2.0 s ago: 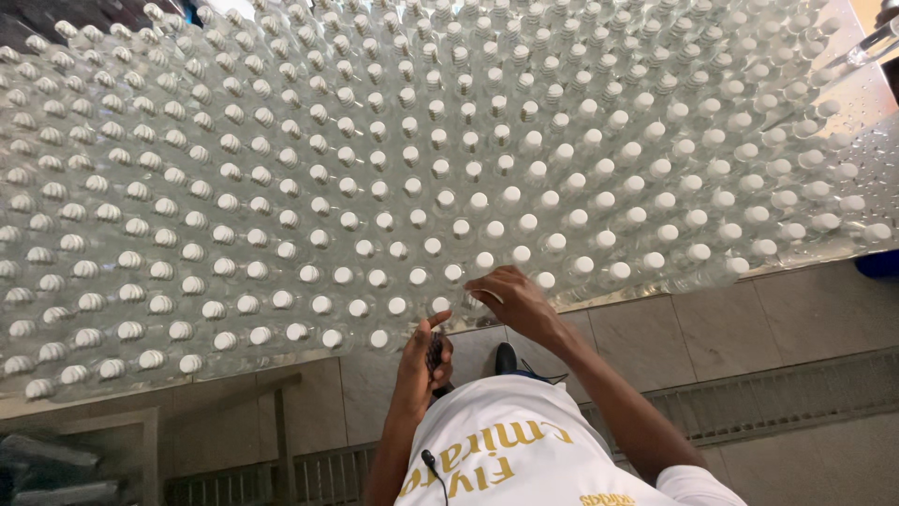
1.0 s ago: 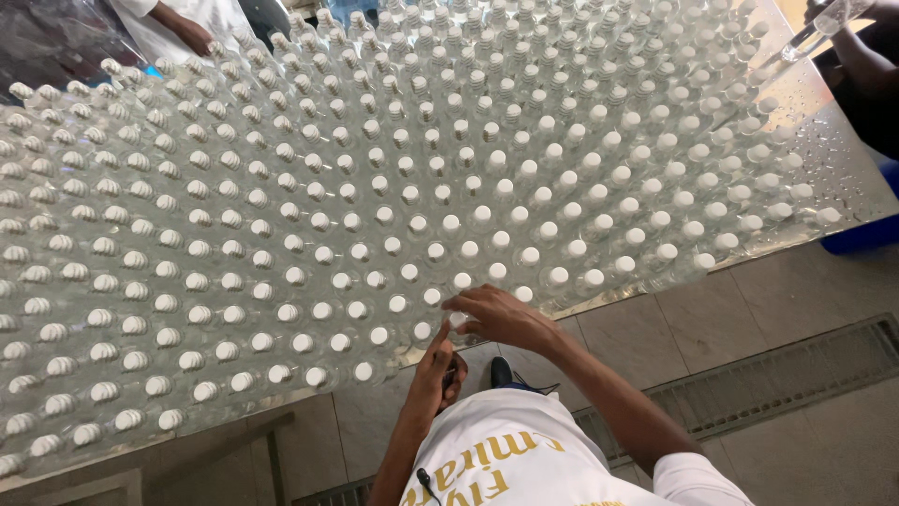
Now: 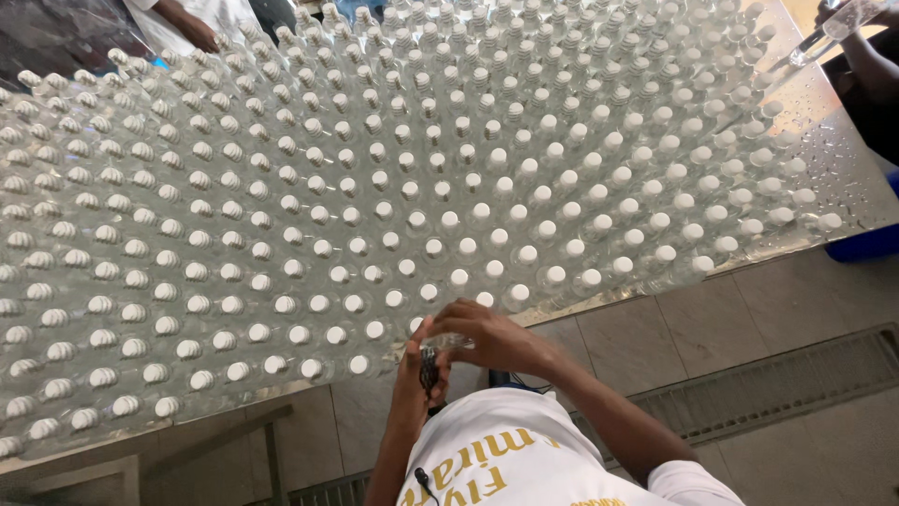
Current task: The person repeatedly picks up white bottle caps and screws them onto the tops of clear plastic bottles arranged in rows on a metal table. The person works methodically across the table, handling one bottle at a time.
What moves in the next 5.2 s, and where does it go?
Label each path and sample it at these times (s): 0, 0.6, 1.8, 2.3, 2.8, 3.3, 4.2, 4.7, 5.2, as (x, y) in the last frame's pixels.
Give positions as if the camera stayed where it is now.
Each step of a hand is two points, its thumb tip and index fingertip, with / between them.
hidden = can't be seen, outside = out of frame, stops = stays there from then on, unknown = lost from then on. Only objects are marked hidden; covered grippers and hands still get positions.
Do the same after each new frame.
bundle of striped plastic cap seals: (428, 370) (434, 379) (416, 375) (415, 378) (445, 373) (464, 367) (434, 366) (432, 367) (442, 363)
clear plastic cap seal: hidden hidden hidden hidden hidden (465, 341) (485, 300) stops
left hand: (411, 346)/(429, 317) (417, 347)/(451, 323) (400, 349)/(431, 331) (397, 351)/(431, 333) (430, 344)/(463, 358) (455, 336)/(484, 333) (422, 339)/(450, 326) (421, 339)/(450, 330) (431, 336)/(461, 325)
right hand: (442, 359)/(423, 337) (444, 358)/(423, 354) (464, 284)/(453, 279) (463, 289)/(446, 274) (443, 371)/(439, 353) (466, 346)/(462, 332) (481, 300)/(479, 290) (492, 295)/(486, 288) (488, 311)/(483, 287)

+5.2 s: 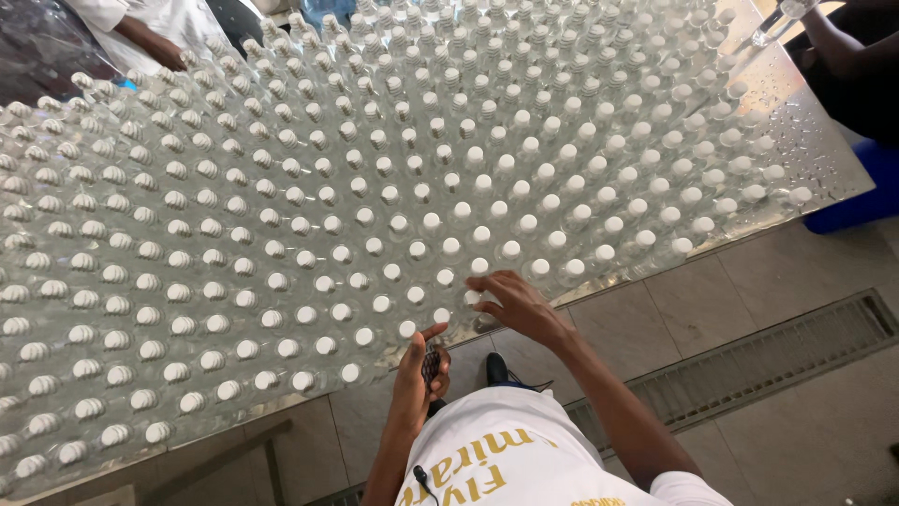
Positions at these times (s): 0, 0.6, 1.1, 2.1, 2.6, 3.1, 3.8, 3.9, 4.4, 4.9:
bundle of striped plastic cap seals: (431, 364) (434, 362) (447, 359) (494, 364) (495, 356) (500, 351) (474, 346) (470, 344) (468, 349) (439, 327)
left hand: (418, 337)/(447, 325) (422, 335)/(452, 326) (433, 332)/(462, 316) (491, 327)/(515, 328) (484, 332)/(500, 316) (490, 324)/(508, 313) (463, 313)/(491, 308) (459, 309)/(489, 301) (462, 312)/(497, 312) (417, 304)/(444, 289)
right hand: (474, 309)/(467, 285) (474, 311)/(467, 292) (468, 341)/(464, 323) (500, 343)/(489, 327) (512, 286)/(503, 280) (508, 295)/(506, 283) (501, 303)/(492, 279) (481, 338)/(470, 315) (477, 328)/(466, 319) (476, 263)/(467, 257)

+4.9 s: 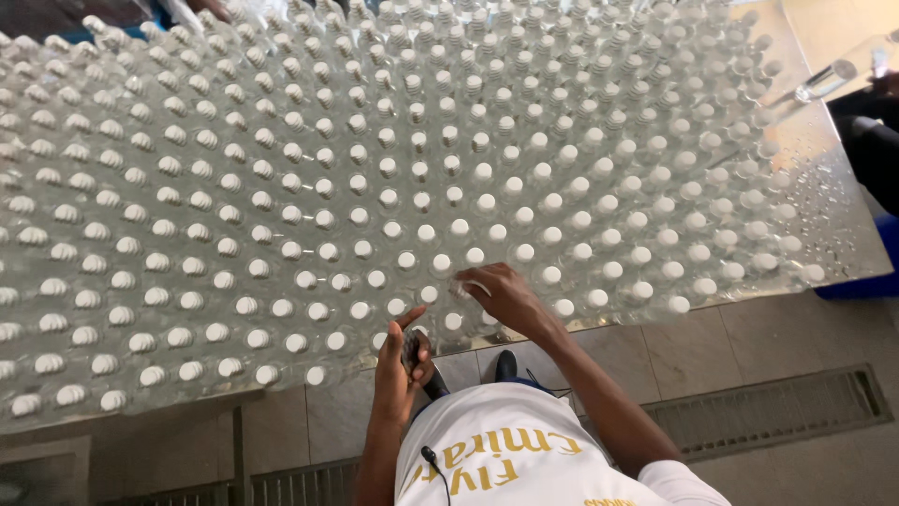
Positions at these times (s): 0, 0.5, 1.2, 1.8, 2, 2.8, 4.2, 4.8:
bundle of striped plastic cap seals: (412, 350) (429, 349) (433, 346) (433, 346) (433, 348) (474, 333) (441, 338) (414, 348)
clear plastic cap seal: hidden hidden hidden hidden hidden hidden (455, 284) (442, 262)
left hand: (393, 324)/(425, 310) (414, 324)/(441, 310) (417, 320)/(445, 306) (418, 321)/(447, 311) (416, 323)/(447, 311) (459, 306)/(482, 326) (426, 309)/(457, 300) (396, 318)/(431, 307)
right hand: (464, 287)/(456, 278) (473, 294)/(463, 281) (470, 301)/(457, 283) (473, 298)/(460, 283) (473, 306)/(448, 280) (469, 339)/(451, 303) (463, 282)/(456, 273) (445, 263)/(437, 260)

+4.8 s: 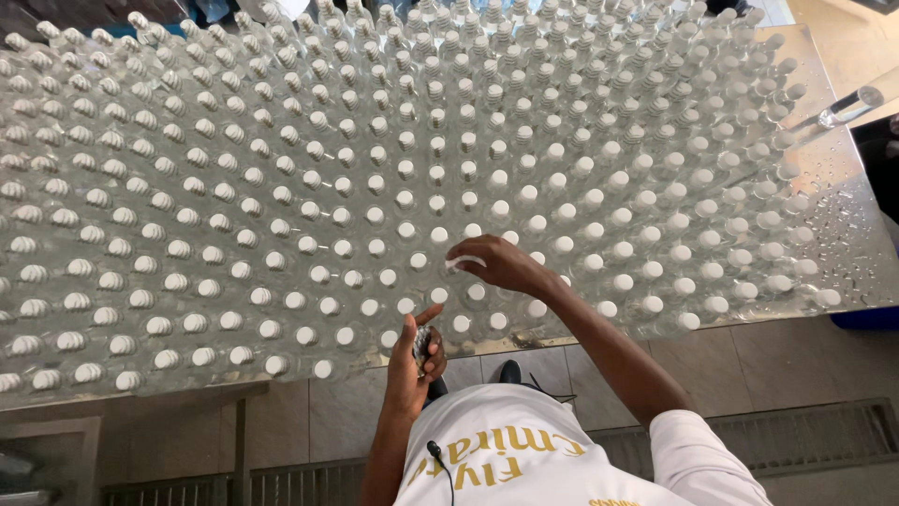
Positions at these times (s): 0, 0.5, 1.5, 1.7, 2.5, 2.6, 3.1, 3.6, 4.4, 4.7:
bundle of striped plastic cap seals: (421, 347) (429, 340) (507, 331) (517, 337) (494, 341) (495, 341) (493, 352) (472, 355) (412, 351) (410, 349)
left hand: (406, 317)/(440, 308) (420, 311)/(451, 304) (513, 300)/(538, 308) (524, 306)/(549, 316) (494, 309)/(523, 315) (495, 310)/(523, 315) (481, 316)/(518, 310) (463, 321)/(499, 322) (395, 326)/(430, 311) (395, 323)/(431, 314)
right hand: (457, 266)/(449, 262) (458, 275)/(445, 258) (692, 377)/(695, 359) (615, 370)/(606, 356) (617, 355)/(615, 347) (611, 350)/(615, 348) (500, 354)/(486, 328) (484, 336)/(463, 324) (433, 229)/(425, 220) (443, 237)/(435, 220)

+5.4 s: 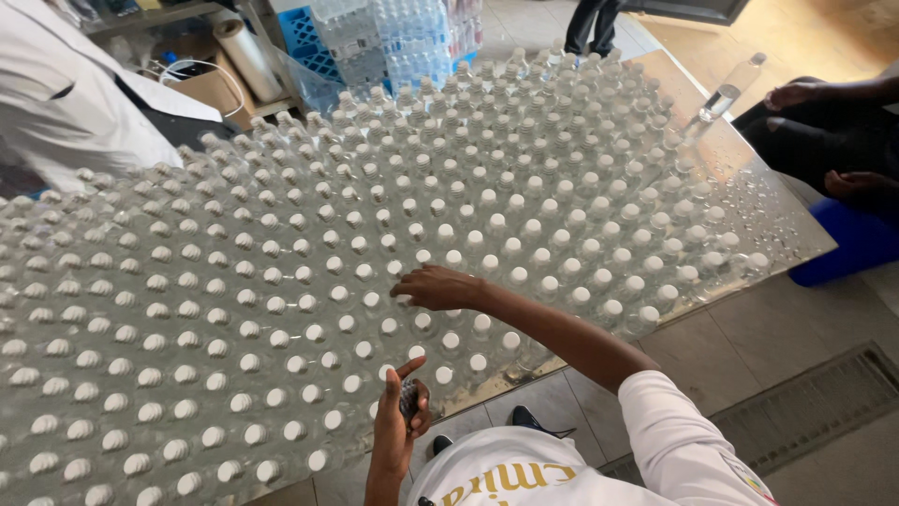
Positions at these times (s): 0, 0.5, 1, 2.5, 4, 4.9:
bundle of striped plastic cap seals: (409, 399) (400, 403) (427, 392) (418, 381) stops
left hand: (390, 370)/(425, 360) (372, 376)/(407, 352) (403, 361)/(435, 370) (397, 357)/(430, 346) (398, 351)/(431, 342) (405, 353)/(435, 345)
right hand: (408, 307)/(392, 296) (396, 384)/(383, 375) (424, 372)/(411, 365) (436, 212)/(433, 213) (439, 225)/(435, 221) (443, 240)/(433, 230)

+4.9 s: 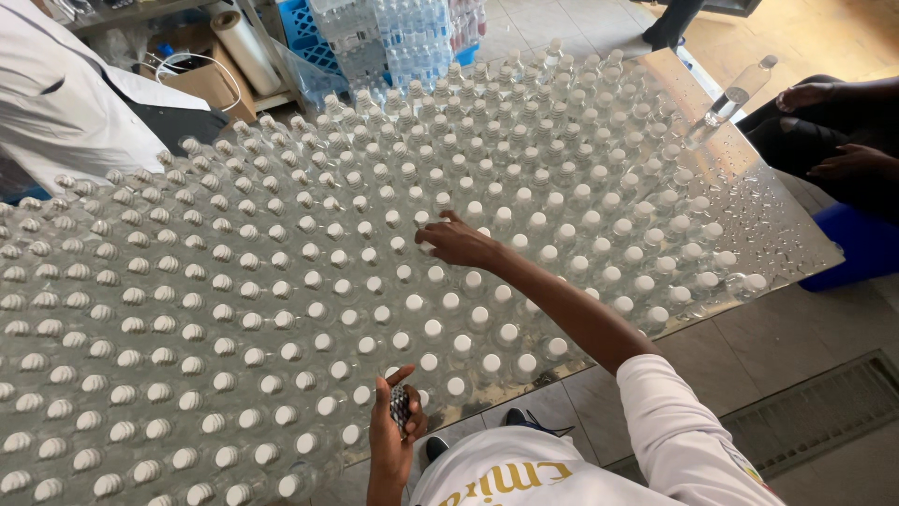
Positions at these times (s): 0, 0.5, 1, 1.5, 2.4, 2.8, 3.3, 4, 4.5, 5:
bundle of striped plastic cap seals: (399, 406) (406, 404) (409, 401) (424, 402) (392, 425) (400, 421) (402, 416) (425, 418) (429, 407) (412, 416)
clear plastic cap seal: hidden hidden hidden hidden hidden hidden hidden hidden (421, 337) (413, 303)
left hand: (381, 380)/(414, 370) (388, 377)/(423, 366) (385, 378)/(418, 352) (400, 368)/(431, 386) (364, 406)/(398, 377) (371, 404)/(405, 379) (375, 398)/(408, 375) (394, 383)/(427, 405) (403, 381)/(437, 361) (386, 396)/(421, 374)
right hand: (429, 255)/(418, 244) (432, 257)/(417, 244) (407, 368)/(396, 355) (429, 379)/(421, 381) (423, 261)/(418, 254) (436, 276)/(434, 267) (439, 282)/(427, 267) (423, 399)/(419, 399) (422, 333)/(412, 328) (412, 301)/(410, 301)

